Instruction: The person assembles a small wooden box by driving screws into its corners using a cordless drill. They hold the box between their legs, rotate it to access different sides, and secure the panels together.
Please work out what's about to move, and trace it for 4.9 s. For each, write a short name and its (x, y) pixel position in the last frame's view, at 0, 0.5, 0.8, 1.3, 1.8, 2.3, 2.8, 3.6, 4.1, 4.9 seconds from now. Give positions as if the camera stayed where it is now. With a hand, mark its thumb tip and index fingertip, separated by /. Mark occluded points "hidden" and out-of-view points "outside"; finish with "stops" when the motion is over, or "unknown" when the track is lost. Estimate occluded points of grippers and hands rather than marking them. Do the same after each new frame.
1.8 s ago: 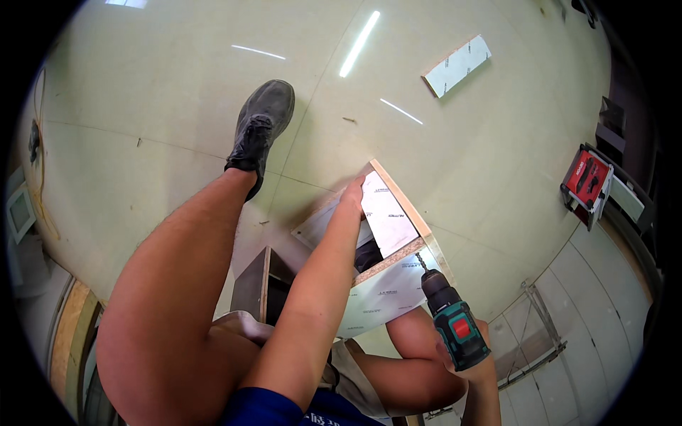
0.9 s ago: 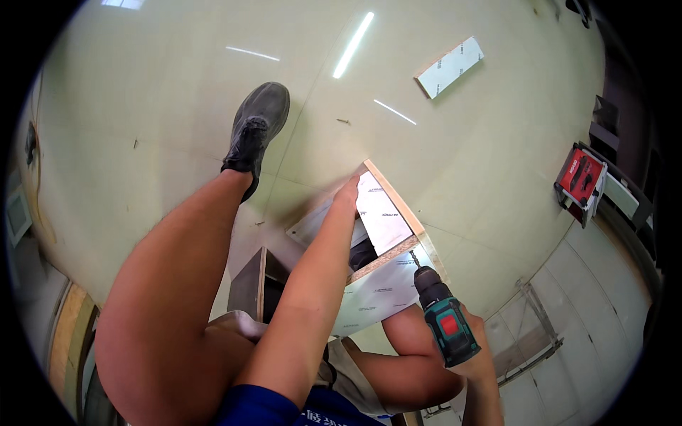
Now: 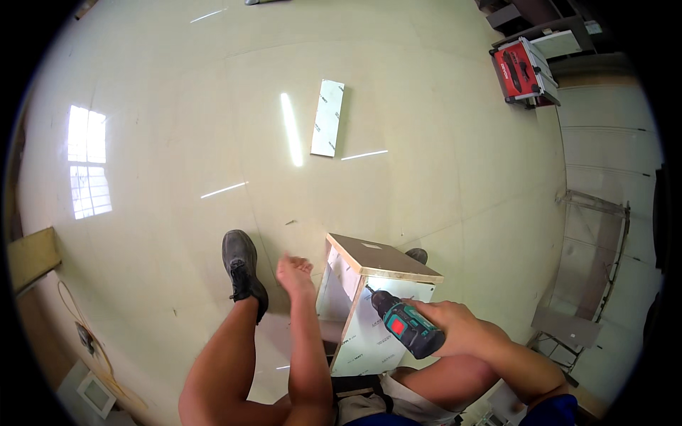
teal cordless drill: (406, 323) (403, 325) (404, 325) (405, 325) (406, 324) (408, 324) (406, 323) (401, 321) (408, 322) (476, 299)
wooden box with white panels: (373, 300) (368, 294) (371, 290) (373, 287) (370, 290) (362, 295) (361, 298) (361, 301) (359, 297) (382, 308)
left hand: (284, 252)/(293, 257) (316, 234)/(325, 242) (308, 254)/(312, 271) (344, 271)/(339, 281) (348, 268)/(346, 280) (355, 263)/(355, 273) (354, 264)/(354, 274) (352, 263)/(350, 275) (356, 263)/(356, 273) (347, 257)/(338, 263)
right hand: (416, 349)/(403, 304) (410, 358)/(399, 303) (410, 357)/(401, 303) (411, 352)/(400, 301) (410, 354)/(402, 302) (413, 358)/(404, 304) (410, 358)/(403, 305) (411, 350)/(399, 301) (413, 353)/(403, 300) (457, 320)/(453, 296)

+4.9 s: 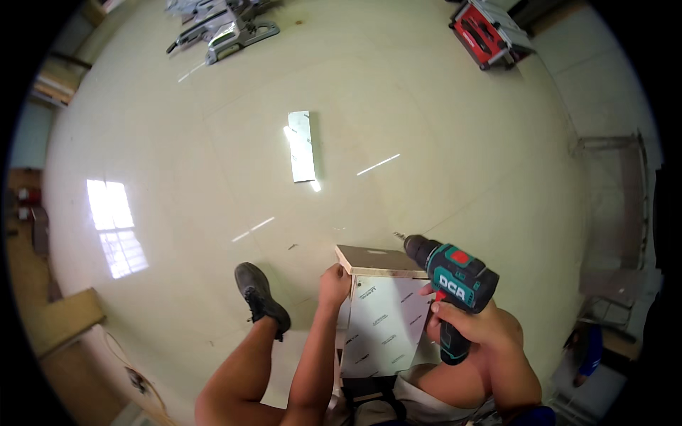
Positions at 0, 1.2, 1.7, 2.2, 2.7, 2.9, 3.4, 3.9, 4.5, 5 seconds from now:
teal cordless drill: (456, 281) (469, 367) outside outside outside (456, 417) (463, 371) (448, 330) (426, 333) (415, 337)
small screw: (292, 246) hidden outside outside outside (375, 415) (385, 330) (379, 288) (368, 297) (361, 301)
left hand: (348, 267)/(342, 274) (342, 330)/(346, 325) outside outside outside (372, 416)/(378, 411) (317, 291)/(325, 289) (351, 278)/(370, 280) (359, 285)/(370, 283) (353, 285)/(366, 285)
right hand: (437, 308)/(430, 283) (446, 394)/(439, 369) outside outside outside outside/(426, 415) (446, 396)/(431, 370) (434, 354)/(426, 333) (422, 356)/(411, 340) (411, 364)/(407, 343)

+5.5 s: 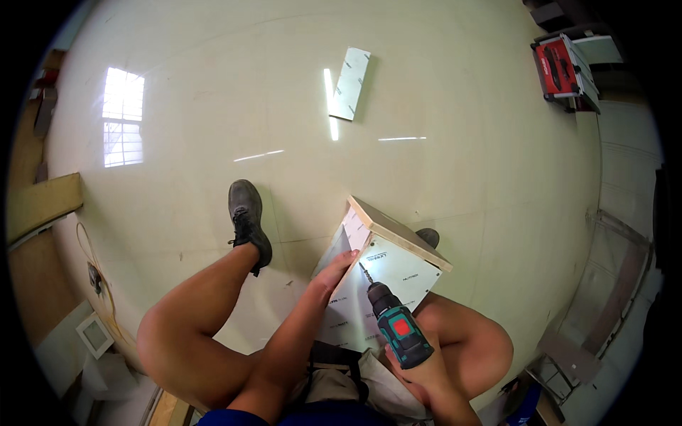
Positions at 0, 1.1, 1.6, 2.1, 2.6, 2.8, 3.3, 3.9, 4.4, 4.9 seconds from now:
teal cordless drill: (399, 327) (385, 332) (377, 332) (392, 324) (391, 325) (393, 325) (396, 324) (399, 325) (408, 328) (410, 328)
left hand: (357, 250)/(367, 256) (341, 246)/(353, 249) (345, 245)/(357, 248) (361, 246)/(373, 250) (366, 247)/(376, 252) (367, 246)/(377, 251) (368, 247)/(378, 251) (360, 233)/(376, 237) (345, 213)/(360, 217) (347, 211)/(360, 213)
right hand: (387, 352)/(391, 318) (378, 362)/(393, 309) (373, 363)/(393, 305) (388, 350)/(390, 301) (379, 350)/(392, 299) (382, 350)/(393, 299) (390, 345)/(394, 301) (390, 346)/(396, 300) (399, 348)/(405, 301) (403, 350)/(406, 302)

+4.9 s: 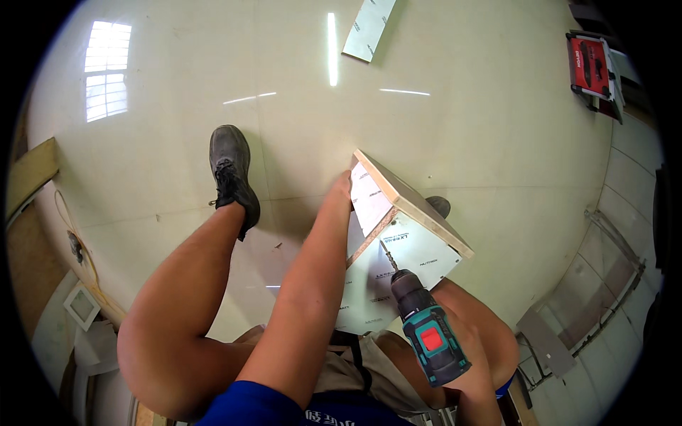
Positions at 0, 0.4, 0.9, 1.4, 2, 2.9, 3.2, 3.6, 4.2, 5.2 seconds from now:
teal cordless drill: (429, 331) (429, 332) (429, 332) (419, 334) (400, 335) (398, 337) (400, 336) (395, 336) (396, 337) (395, 342)
wooden box with white panels: (392, 240) (391, 239) (392, 239) (396, 242) (449, 280) (446, 279) (444, 276) (440, 275) (406, 255) (399, 248)
small screw: (383, 246) (381, 247) (382, 245) (380, 245) (394, 251) (396, 252) (396, 251) (393, 251) (394, 249) (403, 252)
left hand: (348, 165)/(364, 169) (344, 167)/(359, 171) (344, 166)/(361, 167) (342, 166)/(359, 168) (360, 183)/(382, 194) (358, 184)/(376, 201) (361, 192)/(375, 203) (352, 191)/(370, 200) (332, 162)/(351, 173) (325, 164)/(343, 176)
right hand: (418, 354)/(428, 299) (419, 356)/(427, 298) (420, 358)/(430, 297) (415, 359)/(426, 296) (400, 367)/(421, 295) (395, 366)/(420, 299) stops

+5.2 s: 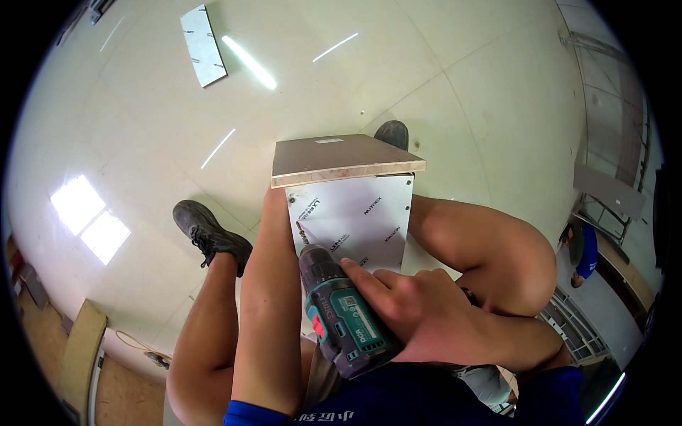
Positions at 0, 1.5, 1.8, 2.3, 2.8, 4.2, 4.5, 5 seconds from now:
teal cordless drill: (344, 315) (345, 316) (347, 314) (343, 315) (355, 306) (355, 312) (356, 310) (355, 286)
wooden box with white panels: (347, 208) (349, 208) (351, 207) (337, 209) (337, 209) (337, 209) (337, 209) (335, 221)
small screw: (299, 226) (301, 226) (306, 224) (309, 220) (322, 212) (329, 222) (336, 214) (341, 179)
left hand: (279, 169)/(301, 166) (279, 173)/(302, 172) (280, 173)/(303, 172) (267, 195)/(276, 201) (304, 230)/(331, 232) (304, 231)/(321, 229) (302, 233)/(320, 226) (335, 233)/(307, 220)
right hand: (358, 343)/(357, 262) (359, 352)/(357, 262) (362, 345)/(356, 260) (368, 346)/(351, 262) (378, 338)/(355, 258) (375, 340)/(356, 265) (378, 338)/(351, 263) (388, 323)/(346, 268)

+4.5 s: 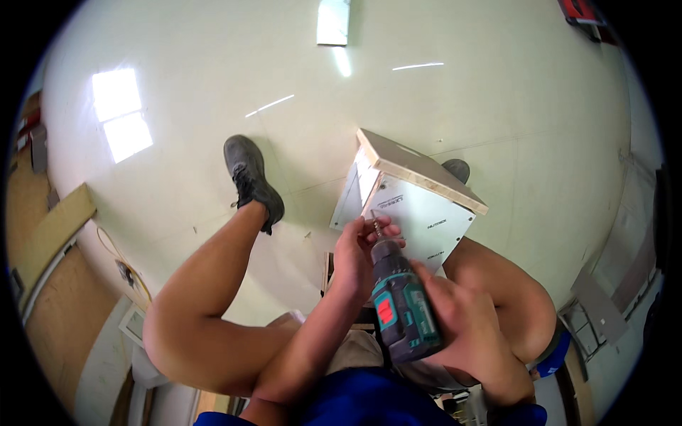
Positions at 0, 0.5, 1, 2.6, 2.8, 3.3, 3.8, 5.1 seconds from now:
teal cordless drill: (404, 305) (413, 283) (416, 280) (485, 271) (489, 273) (484, 292) (481, 291) (412, 315)
wooden box with white panels: (407, 208) (393, 221) (392, 217) (401, 216) stops
small screw: (374, 216) (400, 188) (419, 189) hidden (313, 182) hidden hidden (381, 227)
left hand: (363, 218)/(381, 220) (389, 232)/(366, 210) (393, 232)/(376, 218) (347, 213)/(338, 217) (312, 188)/(310, 197) (307, 175)/(310, 186) (313, 173)/(313, 178) (376, 222)/(382, 234)
right hand: (409, 336)/(419, 262) (423, 326)/(414, 265) (406, 313)/(414, 276) (463, 297)/(463, 277) (465, 302)/(468, 283) (474, 293)/(466, 282) (472, 323)/(470, 274) (413, 332)/(423, 277)

